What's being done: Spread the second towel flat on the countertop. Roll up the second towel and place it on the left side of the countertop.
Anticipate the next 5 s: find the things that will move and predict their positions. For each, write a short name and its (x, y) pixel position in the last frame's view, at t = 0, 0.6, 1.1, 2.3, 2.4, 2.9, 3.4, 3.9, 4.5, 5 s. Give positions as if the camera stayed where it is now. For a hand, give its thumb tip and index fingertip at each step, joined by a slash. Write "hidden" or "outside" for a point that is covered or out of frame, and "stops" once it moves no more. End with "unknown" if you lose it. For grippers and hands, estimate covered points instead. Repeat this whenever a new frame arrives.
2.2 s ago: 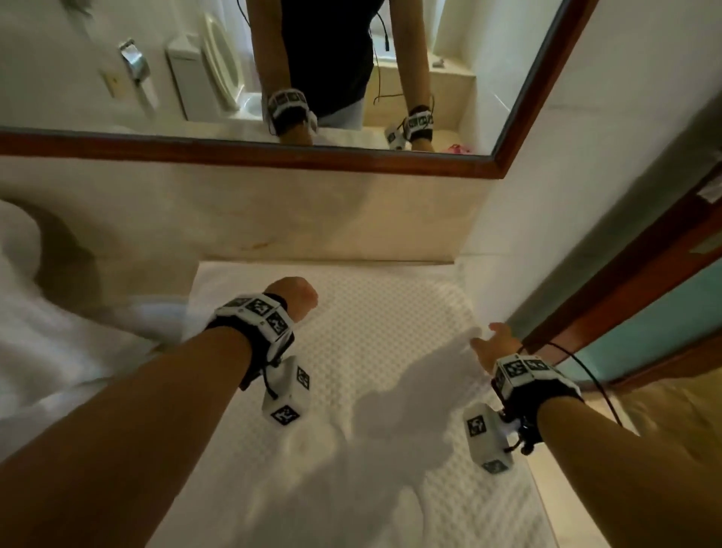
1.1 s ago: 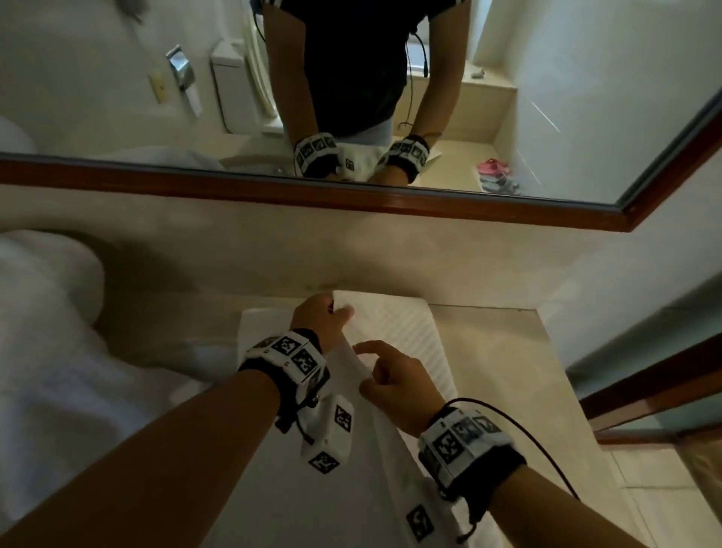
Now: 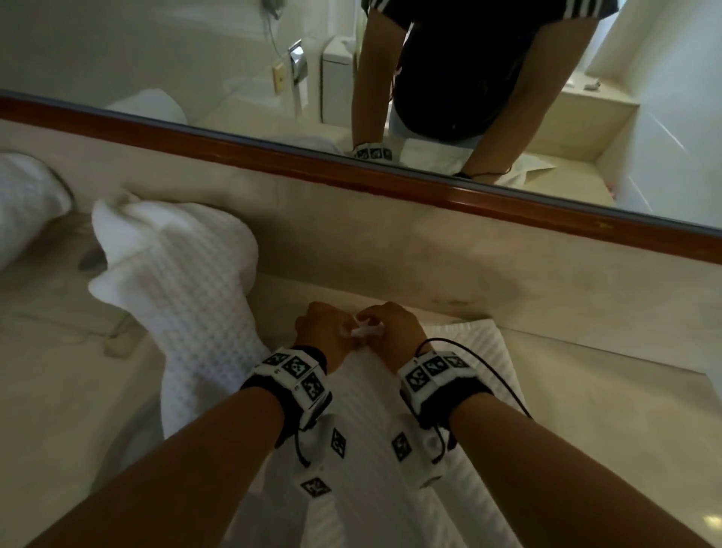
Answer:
white textured towel: (372, 463) (358, 473) (409, 454) hidden hidden hidden hidden hidden hidden outside
left hand: (368, 332)/(354, 335) (355, 312)/(350, 317) (340, 314)/(344, 309) unknown
right hand: (357, 333)/(358, 323) (351, 314)/(351, 314) (488, 356)/(500, 332) unknown

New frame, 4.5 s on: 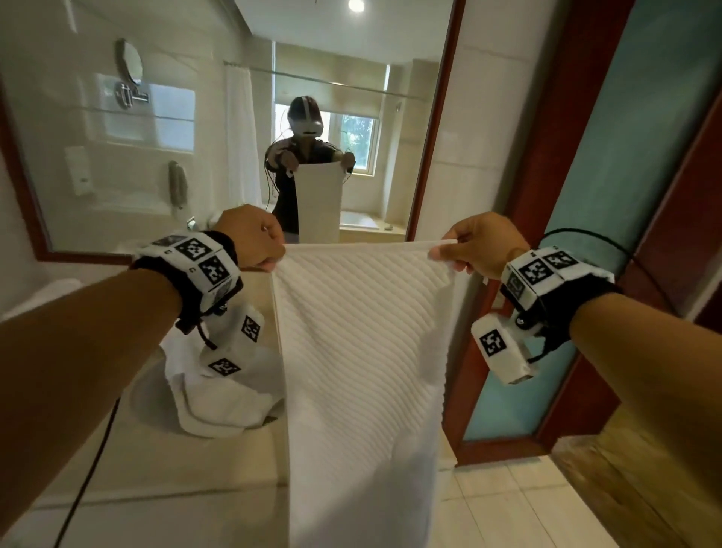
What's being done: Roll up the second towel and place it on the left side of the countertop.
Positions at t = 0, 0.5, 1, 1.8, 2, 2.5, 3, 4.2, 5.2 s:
white textured towel: (361, 407) (358, 365) (343, 366) (345, 372) (344, 366) (346, 362) (347, 365) stops
left hand: (276, 255)/(282, 253) (313, 302)/(317, 300) (307, 329)/(310, 326) (317, 338)/(317, 332) (325, 330)/(322, 328) (328, 332)/(320, 331) (329, 329)/(327, 326) (340, 338)/(335, 331) (335, 333)/(331, 335)
right hand: (428, 250)/(440, 255) (393, 303)/(394, 303) (373, 330)/(369, 330) (372, 345)/(370, 336) (370, 337)/(369, 333) (370, 330)/(370, 337) (367, 336)/(364, 329) (371, 343)/(371, 330) (372, 340)/(367, 330)

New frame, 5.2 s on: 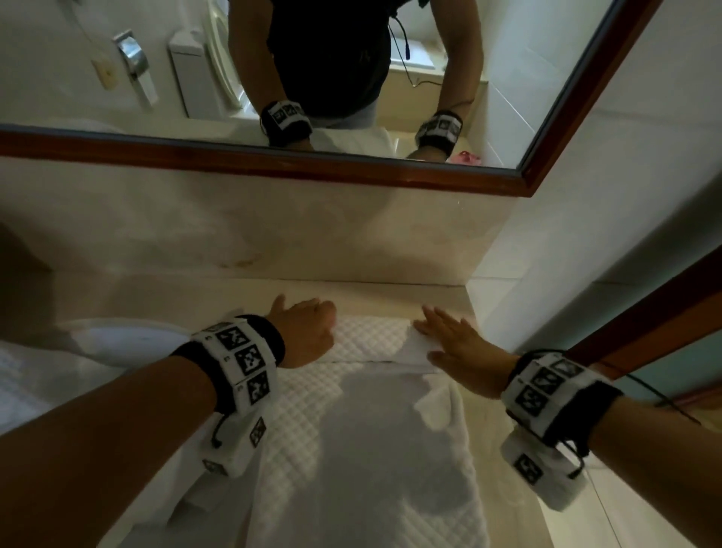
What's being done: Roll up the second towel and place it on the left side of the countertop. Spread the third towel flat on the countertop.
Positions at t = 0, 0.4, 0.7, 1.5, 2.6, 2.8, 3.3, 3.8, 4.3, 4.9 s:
white textured towel: (370, 418) (370, 418) (374, 387) (383, 389) (380, 341) (381, 366) (389, 406) (339, 481) outside outside
left hand: (334, 332)/(325, 332) (323, 375)/(331, 331) (334, 326)/(338, 283) (353, 358)/(347, 302) (357, 352)/(350, 283) (354, 369)/(345, 331) (337, 456)/(355, 359) (279, 524)/(330, 407) outside outside
right hand: (423, 353)/(412, 316) (417, 383)/(414, 337) (406, 330)/(412, 285) (413, 349)/(414, 299) (416, 361)/(425, 309) (417, 411)/(430, 329) (427, 422)/(401, 348) (355, 522)/(330, 418) outside outside

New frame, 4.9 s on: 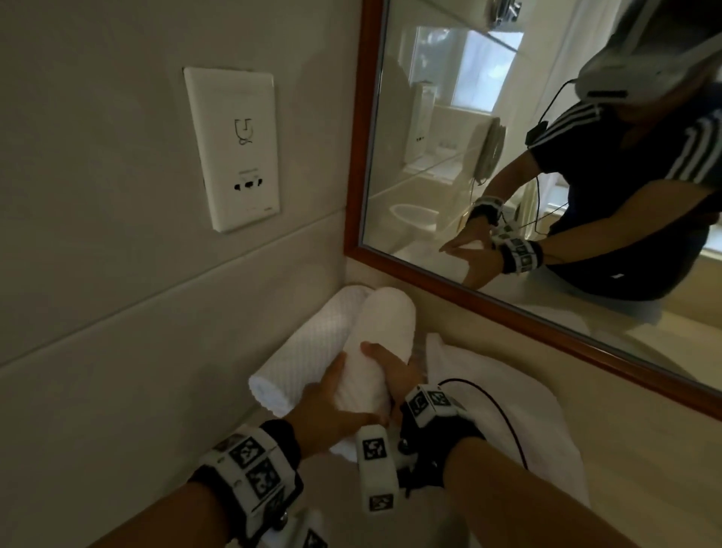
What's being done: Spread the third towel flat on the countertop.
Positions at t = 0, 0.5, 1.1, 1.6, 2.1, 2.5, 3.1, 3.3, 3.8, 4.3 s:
white textured towel: (519, 412) (519, 412) (496, 507) (490, 523) hidden hidden hidden hidden hidden hidden
left hand: (382, 417)/(345, 351) (365, 398)/(340, 350) (430, 402)/(414, 398) (500, 408)/(503, 387) unknown
right hand: (352, 334)/(373, 345) (356, 348)/(390, 365) (448, 401)/(453, 374) (492, 416)/(492, 384) unknown

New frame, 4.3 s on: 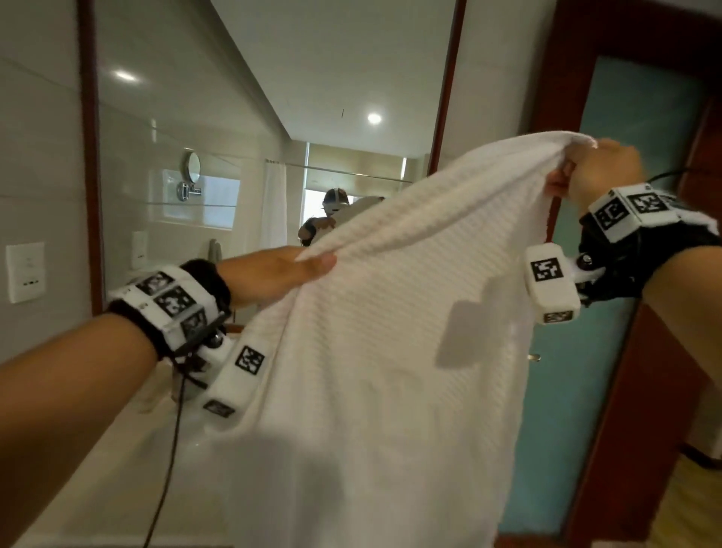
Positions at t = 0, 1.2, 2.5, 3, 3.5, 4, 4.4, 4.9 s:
white textured towel: (395, 362) (403, 423) (349, 434) (344, 411) (350, 415) (383, 445) (410, 454) (366, 432)
left hand: (337, 263)/(350, 285) (291, 249)/(294, 258) (264, 329)/(264, 328) (266, 336)/(268, 333) (270, 325)/(271, 323) (270, 327)/(268, 325) (271, 304)/(272, 308) (275, 324)/(275, 329)
right hand: (570, 153)/(560, 153) (600, 271)/(599, 265) (471, 360)/(460, 359) (437, 345)/(434, 351) (451, 331)/(459, 340) (514, 351)/(517, 359) (566, 335)/(561, 345) (482, 346)/(482, 350)

